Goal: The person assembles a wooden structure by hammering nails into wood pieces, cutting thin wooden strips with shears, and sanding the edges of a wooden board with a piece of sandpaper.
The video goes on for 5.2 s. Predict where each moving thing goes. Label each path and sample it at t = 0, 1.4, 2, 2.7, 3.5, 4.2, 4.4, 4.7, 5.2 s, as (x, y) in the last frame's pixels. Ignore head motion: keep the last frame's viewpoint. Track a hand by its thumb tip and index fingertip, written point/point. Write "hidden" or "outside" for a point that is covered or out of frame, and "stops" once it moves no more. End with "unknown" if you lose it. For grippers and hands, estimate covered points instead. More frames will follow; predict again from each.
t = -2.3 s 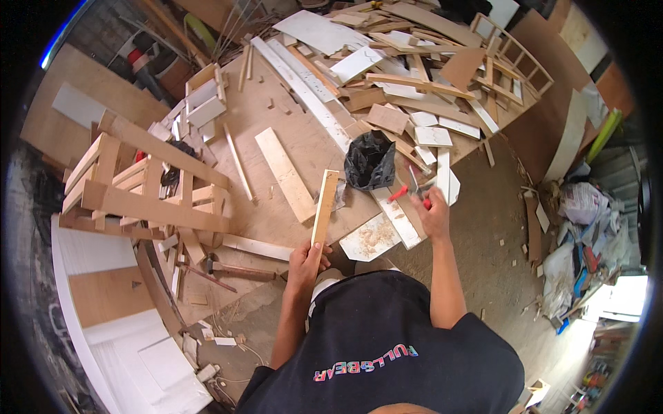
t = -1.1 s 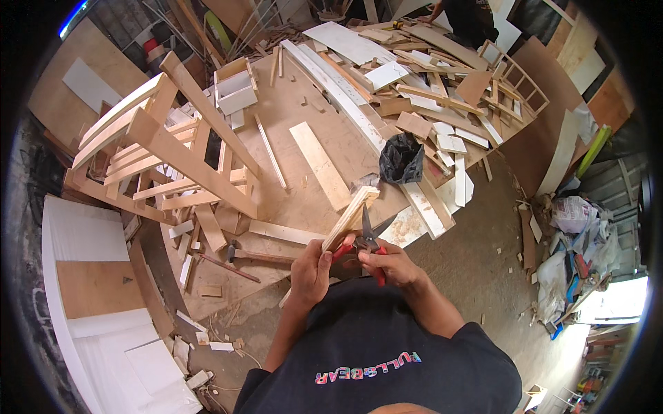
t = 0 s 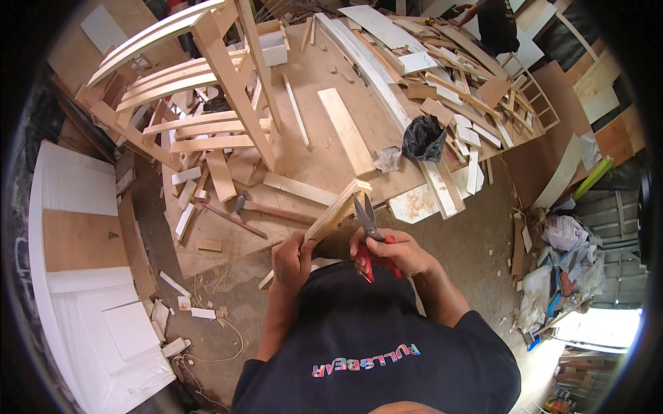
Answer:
narrow wooden strip: (323, 225) (339, 219) (341, 213) (329, 218) (316, 201) (311, 198) (319, 201) (316, 197) (321, 187)
red-handled shears: (372, 236) (377, 224) (379, 221) (361, 233) (346, 215) (358, 225) (359, 224) (369, 210) (386, 194)
left hand: (313, 237)/(310, 240) (332, 234)/(331, 234) (331, 233)/(331, 226) (327, 241)/(323, 230) (317, 233)/(317, 226) (308, 225)/(307, 219) (315, 223)/(308, 210) (314, 219)/(303, 203) (319, 207)/(312, 200)
right hand: (369, 239)/(356, 253) (370, 221)/(359, 243) (372, 221)/(345, 236) (358, 225)/(348, 251) (345, 206)/(351, 233) (363, 223)/(330, 238) (368, 212)/(336, 236) (363, 213)/(339, 224) (373, 198)/(377, 190)

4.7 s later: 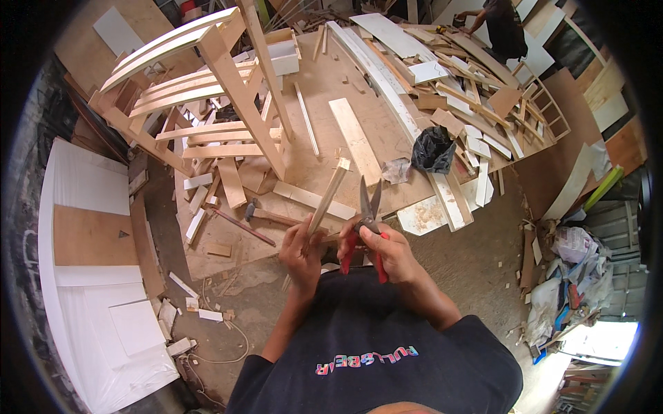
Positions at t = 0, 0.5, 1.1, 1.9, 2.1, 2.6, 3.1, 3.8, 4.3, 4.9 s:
narrow wooden strip: (322, 209) (329, 198) (320, 240) (348, 202) (342, 187) (377, 182) (402, 195) (423, 189) (439, 180) (435, 171)
red-handled shears: (368, 227) (392, 206) (391, 180) (383, 185) stops
crumpled piece of sandpaper: (396, 171) (396, 171) (396, 171) (394, 170) (403, 162) (389, 195) (420, 201) (433, 214) (464, 202) (451, 190)
left hand: (319, 230)/(309, 214) (326, 218)/(319, 210) (324, 238)/(321, 234) (351, 202)/(339, 189) (348, 194)/(336, 178) (374, 195)/(374, 179) (356, 231)/(354, 196) (411, 211)/(405, 194) (433, 197)/(432, 179) (430, 189)/(430, 171)
right hand: (365, 227)/(342, 237) (380, 210)/(385, 201) (385, 189)/(389, 173) (397, 169)/(405, 153) (407, 163)/(412, 151) (386, 171)/(386, 172) (431, 181)/(428, 182) (428, 191)/(421, 196) (445, 182)/(442, 177) (441, 198)/(440, 179)

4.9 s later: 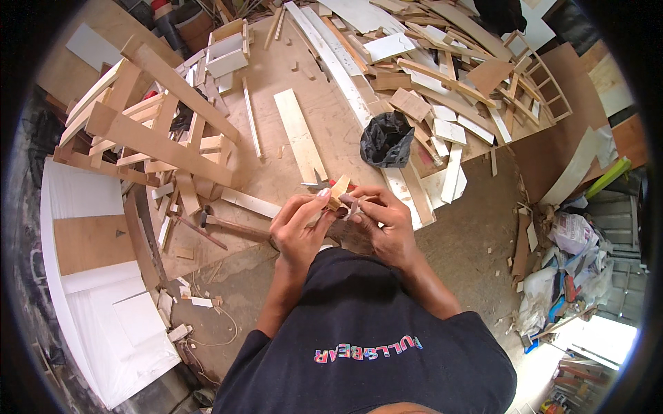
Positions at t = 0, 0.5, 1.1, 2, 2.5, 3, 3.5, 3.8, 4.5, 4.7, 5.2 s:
narrow wooden strip: (339, 189) (338, 190) (337, 189) (307, 189) (301, 191) (307, 185) (312, 189) (315, 191) (317, 187) (317, 187) (309, 191)
crumpled piece of sandpaper: (354, 215) (351, 216) (349, 228) (311, 222) (305, 228) (329, 205) (325, 210) (329, 210) (331, 204) (339, 201) (351, 193)
left hand: (334, 211)/(326, 194) (339, 215)/(331, 195) (327, 212)/(322, 194) (280, 217)/(273, 201) (277, 219)/(272, 203) (282, 211)/(275, 198) (271, 217)/(267, 209) (277, 221)/(272, 213) (278, 219)/(275, 209) (273, 222)/(272, 211) (252, 227)/(252, 214)
right hand: (349, 221)/(345, 200) (354, 213)/(345, 200) (347, 226)/(339, 207) (316, 218)/(303, 201) (317, 216)/(306, 206) (332, 199)/(328, 191) (334, 203)/(323, 196) (337, 203)/(326, 194) (337, 202)/(330, 190) (340, 195)/(334, 187) (350, 190)/(343, 184)

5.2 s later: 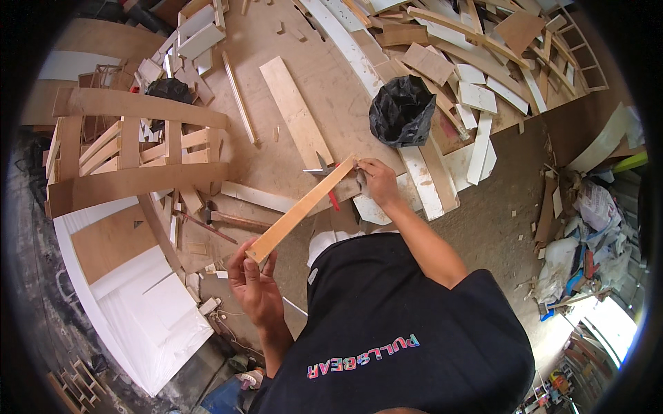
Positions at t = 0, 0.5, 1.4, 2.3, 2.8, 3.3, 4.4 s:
narrow wooden strip: (305, 206) (307, 204) (309, 203) (298, 209) (299, 211) (287, 206) (285, 187)
crumpled piece of sandpaper: (362, 180) (362, 180) (361, 177) (356, 184) (343, 208) (307, 223) (367, 175)
left hand: (245, 262)/(243, 246) (245, 261)/(244, 244) (245, 258)/(243, 243) (236, 260)/(237, 243) (253, 249)/(250, 231) (256, 230)/(255, 214) (221, 219)/(220, 202)
right hand: (360, 174)/(351, 167) (363, 172)/(356, 165) (361, 174)/(352, 165) (359, 169)/(352, 164) (346, 189)/(337, 182) (301, 217)/(285, 203) (367, 162)/(362, 157)

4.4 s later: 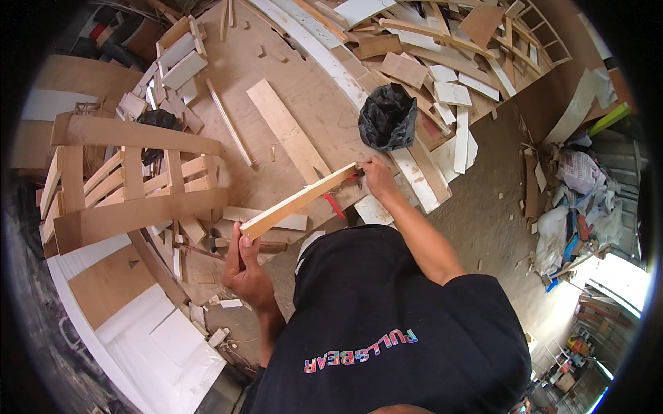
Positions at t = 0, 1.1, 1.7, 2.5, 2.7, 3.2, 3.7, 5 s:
narrow wooden strip: (298, 200) (295, 196) (306, 187) (308, 188) (302, 190) (307, 197) (300, 200) (321, 206)
crumpled piece of sandpaper: (363, 181) (359, 185) (375, 183) (351, 196) (349, 203) (330, 213) (313, 215) (371, 198)
left hand: (242, 238)/(237, 222) (230, 235)/(227, 220) (237, 225)/(239, 207) (271, 214)/(267, 198) (267, 215)/(256, 192) (278, 219)/(271, 198) (274, 217)/(259, 190) (259, 243)/(259, 221)
right hand: (361, 169)/(355, 165) (358, 174)/(355, 169) (378, 170)/(379, 165) (351, 182)/(345, 174) (346, 187)/(341, 179) (321, 199)/(307, 188) (312, 210)/(294, 197) (367, 186)/(361, 180)

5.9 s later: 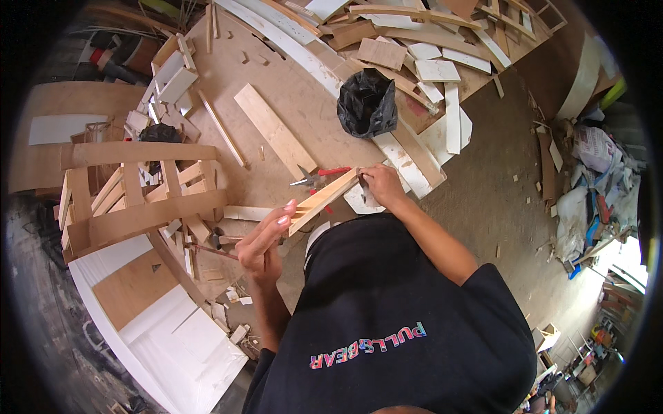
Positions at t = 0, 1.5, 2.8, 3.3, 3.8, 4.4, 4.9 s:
narrow wooden strip: (322, 198) (238, 270) (245, 247) (243, 242) (229, 251) (246, 239) (266, 213)
crumpled piece of sandpaper: (366, 191) (286, 236) (339, 171) (322, 150) (282, 176) (282, 176) (315, 150)
left hand: (277, 225)/(287, 215) (242, 287)/(229, 283) (220, 312)/(205, 307) (212, 318)/(199, 313) (196, 302)/(189, 294) (250, 247)/(241, 226) (270, 225)/(257, 203)
right hand: (366, 177)/(359, 172) (285, 219)/(282, 210) (338, 159)/(336, 145) (321, 154)/(320, 143) (279, 205)/(276, 186) (266, 221)/(262, 209) (314, 164)/(329, 140)

